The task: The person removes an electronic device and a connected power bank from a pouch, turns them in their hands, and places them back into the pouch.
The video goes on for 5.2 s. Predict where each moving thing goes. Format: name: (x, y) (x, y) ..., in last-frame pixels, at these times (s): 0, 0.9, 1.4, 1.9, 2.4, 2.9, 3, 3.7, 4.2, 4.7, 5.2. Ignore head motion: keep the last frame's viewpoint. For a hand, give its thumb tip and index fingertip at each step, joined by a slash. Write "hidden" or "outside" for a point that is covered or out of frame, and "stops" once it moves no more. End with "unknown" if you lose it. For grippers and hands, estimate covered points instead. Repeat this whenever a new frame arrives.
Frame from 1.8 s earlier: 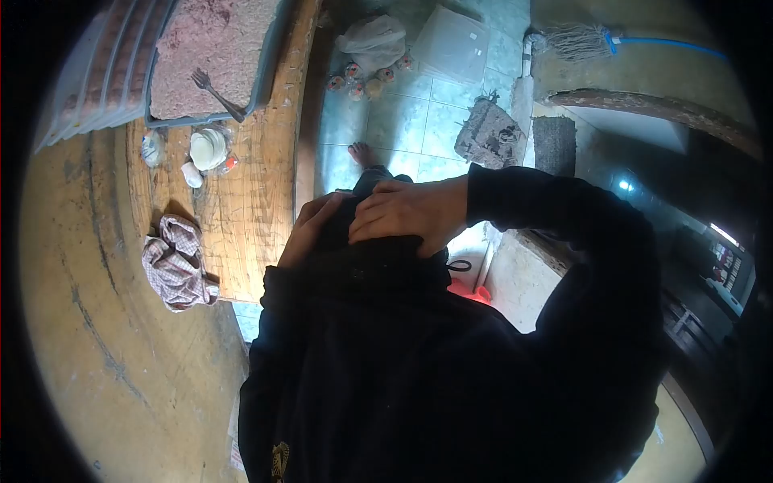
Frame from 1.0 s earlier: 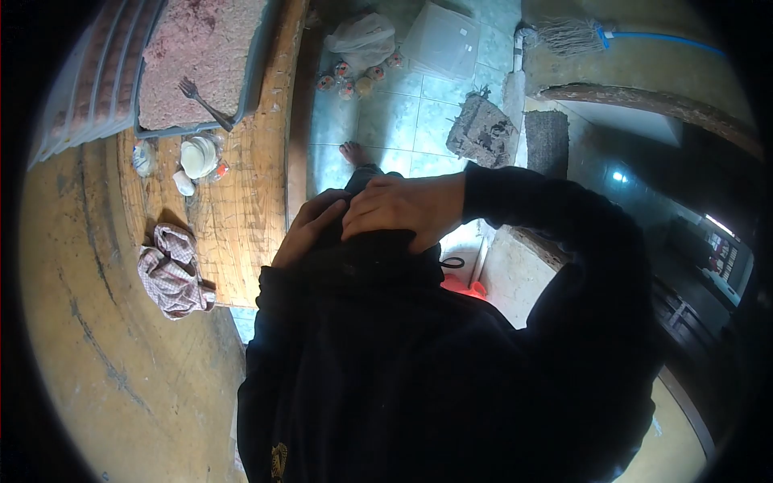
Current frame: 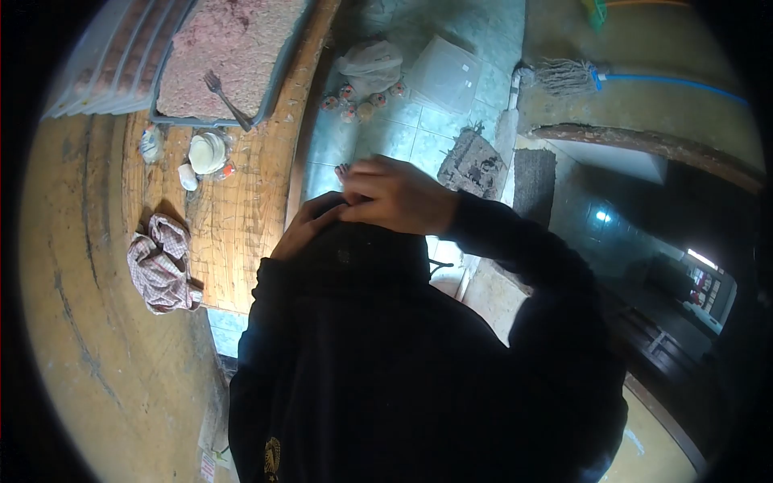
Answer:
black electronic box with barcode sticker: hidden hidden hidden hidden (349, 251) (334, 201) (328, 201) (311, 221) (311, 219) (310, 220) (320, 214)
black zippered pouch: (365, 242) (328, 239) (326, 240) (321, 246) (329, 241) (333, 245) stops
left hand: (344, 209)/(349, 203) (312, 215)/(319, 206) (305, 219)/(315, 213) (300, 222)/(312, 215) stops
right hand: (356, 217)/(347, 211) (370, 253)/(337, 234) (361, 232)/(322, 215) (356, 257)/(310, 242) (368, 259)/(320, 227) (344, 231)/(299, 185) (340, 233)/(297, 182) (314, 242)/(287, 212) (315, 240)/(283, 208) (317, 244)/(284, 214) (328, 236)/(295, 202)

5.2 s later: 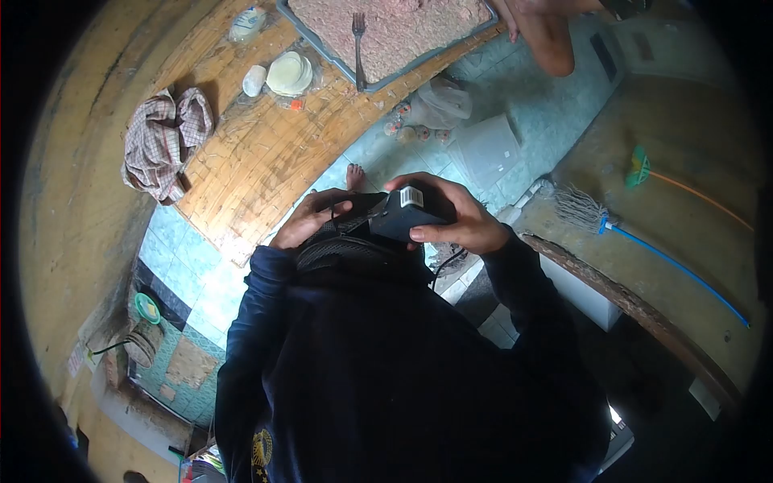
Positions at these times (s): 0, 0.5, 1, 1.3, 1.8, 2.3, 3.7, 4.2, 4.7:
black electronic box with barcode sticker: (412, 214) (421, 224) (423, 218) (431, 229) (434, 232) (442, 198) (419, 208) (427, 213) (436, 214)
black zippered pouch: (358, 239) (359, 238) (360, 237) (363, 237) (365, 237) (366, 237) (385, 252) (387, 257) (392, 255)
left hand: (350, 205)/(353, 199) (353, 205)/(355, 198) (352, 226)/(356, 201) (349, 231)/(355, 201) (352, 229)/(356, 203) (357, 202)/(359, 193) (377, 245)/(382, 228) (375, 256)/(382, 228) (381, 256)/(383, 232)
right hand: (412, 236)/(390, 188) (416, 256)/(394, 203) (418, 249)/(398, 198) (426, 257)/(405, 208) (430, 261)/(407, 214) (433, 222)/(424, 176) (422, 214)/(410, 206) (435, 217)/(412, 205) (446, 216)/(412, 207)

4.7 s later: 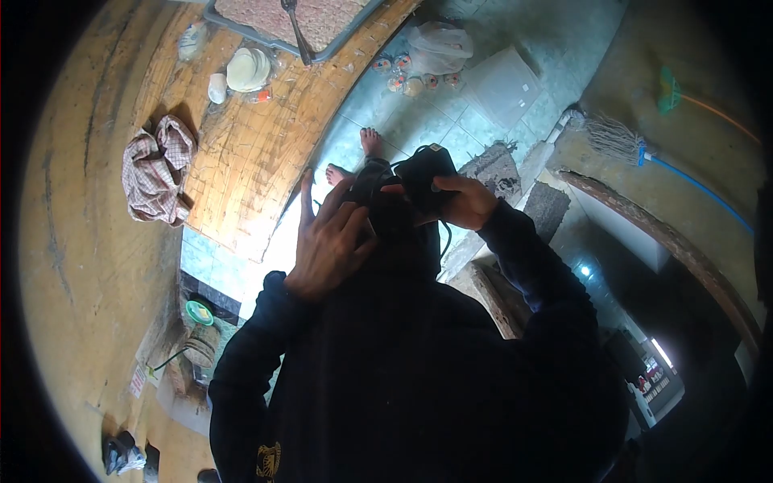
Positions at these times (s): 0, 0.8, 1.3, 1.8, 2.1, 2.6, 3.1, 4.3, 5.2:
black electronic box with barcode sticker: (425, 176) (446, 173) (442, 180) (430, 182) (418, 180) (390, 178) (350, 196) (393, 206) (390, 221)
black zippered pouch: (386, 229) (381, 228) (380, 229) (378, 226) (372, 227) (363, 227) (361, 243) (359, 258) (372, 253)
left hand: (372, 235)/(366, 209) (365, 237)/(370, 196) (364, 237)/(367, 195) (362, 234)/(363, 195) (365, 225)/(368, 186) (351, 234)/(350, 160) (355, 218)/(338, 164) (390, 230)/(379, 177) (393, 245)/(384, 193)
right hand: (436, 177)/(399, 172) (437, 201)/(425, 150) (438, 212)/(420, 157) (427, 213)/(405, 160) (413, 211)/(392, 156) (387, 205)/(379, 149) (357, 211)/(332, 127) (396, 247)/(391, 229) (363, 200)/(362, 177)

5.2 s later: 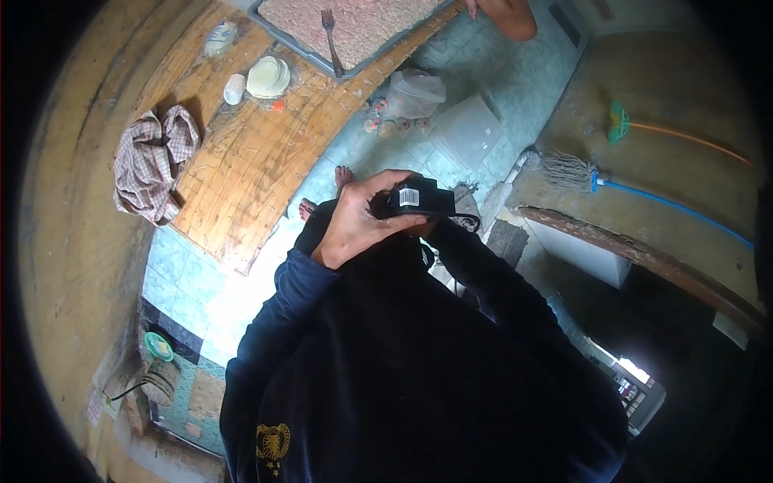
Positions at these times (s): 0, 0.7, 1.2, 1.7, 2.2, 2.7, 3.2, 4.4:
black electronic box with barcode sticker: (418, 200) (434, 270) (436, 285) (441, 285) (448, 285) (449, 280) (450, 281) (448, 250)
black zippered pouch: (380, 250) (364, 213) (372, 215) (376, 218) (381, 219) (385, 217) (385, 216) (389, 206)
left hand: (419, 222)/(414, 177) (417, 285)/(443, 239) (413, 296)/(451, 253) (418, 295)/(456, 253) (434, 300)/(457, 257) (425, 289)/(464, 248) (432, 290)/(464, 251) (442, 266)/(459, 222)
right hand: (376, 199)/(372, 182) (380, 224)/(376, 190) (389, 232)/(387, 189) (391, 235)/(390, 191) (395, 234)/(395, 194) (398, 233)/(398, 193) (398, 234)/(399, 193) (398, 184)/(379, 179)

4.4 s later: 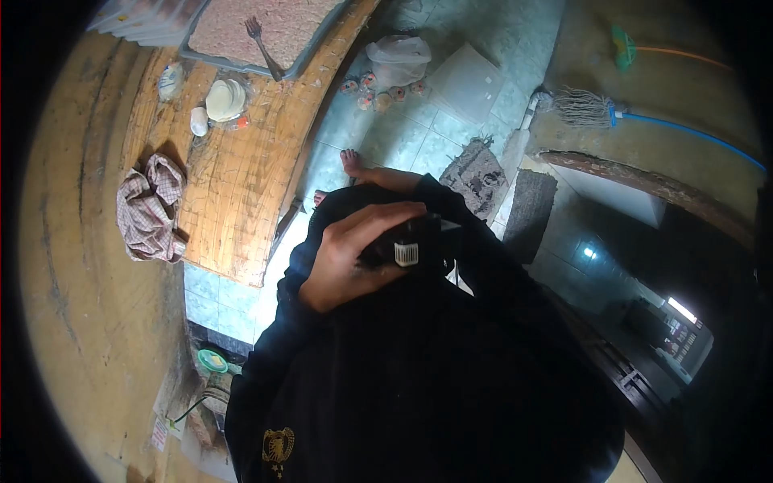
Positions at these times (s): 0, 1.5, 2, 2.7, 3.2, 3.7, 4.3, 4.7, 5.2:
black electronic box with barcode sticker: (414, 245) (429, 181) (404, 174) (417, 170) (412, 160) (407, 159) (399, 160) (401, 165) (436, 138)
dark gray power bank: hidden hidden hidden hidden hidden hidden (356, 200) (344, 213) (354, 206)
black zippered pouch: (358, 200) (387, 241) (383, 231) (389, 228) (383, 213) (388, 211) (386, 208) (386, 210) (388, 203)
left hand: (413, 263)/(419, 210) (421, 203)/(429, 142) (397, 194)/(402, 146) (393, 188)/(384, 137) (361, 205)/(364, 188) (371, 214)/(371, 205) (345, 224)/(338, 193) (350, 224)/(340, 191) (358, 213)/(349, 187)
right hand: (360, 175)/(346, 172) (365, 164)/(346, 156) (373, 171)/(356, 157) (405, 200)/(398, 142) (419, 164)/(398, 156) (412, 161)/(392, 159) (404, 166)/(385, 166) (408, 166)/(392, 169) (445, 135)/(416, 128)

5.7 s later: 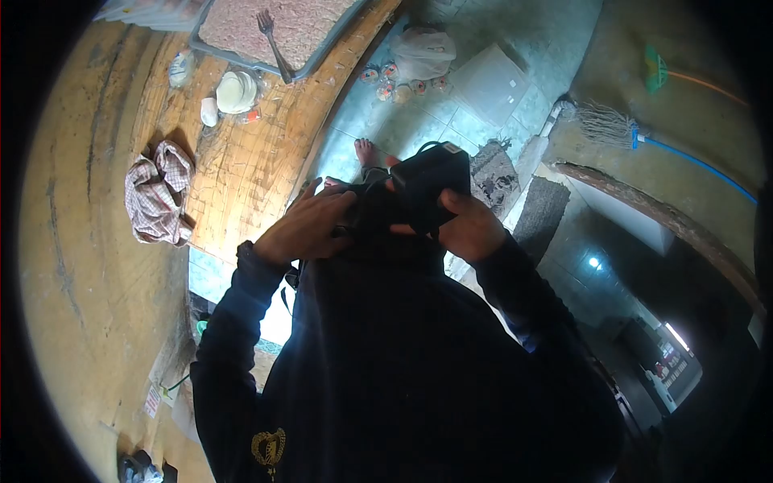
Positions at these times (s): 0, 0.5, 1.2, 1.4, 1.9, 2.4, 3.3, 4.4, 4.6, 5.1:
black electronic box with barcode sticker: (431, 185) (437, 160) (410, 136) (404, 141) (412, 180) (394, 354) (376, 392) (345, 207) (345, 194) (354, 168)
dark gray power bank: (349, 222) (354, 227) (291, 225) (288, 233) (174, 381) hidden hidden (228, 264) (246, 237) (243, 228)
left hand: (347, 234)/(354, 204) (345, 252)/(361, 212) (224, 190)/(315, 187) (221, 198)/(308, 207) (109, 405)/(191, 388) outside unknown
right hand: (437, 194)/(416, 154) (445, 171)/(408, 141) (414, 158)/(382, 120) (406, 161)/(377, 131) (416, 232)/(369, 152) (415, 403)/(331, 283) (390, 423)/(299, 335) (338, 250)/(317, 165) (332, 230)/(327, 160) (341, 197)/(343, 144)

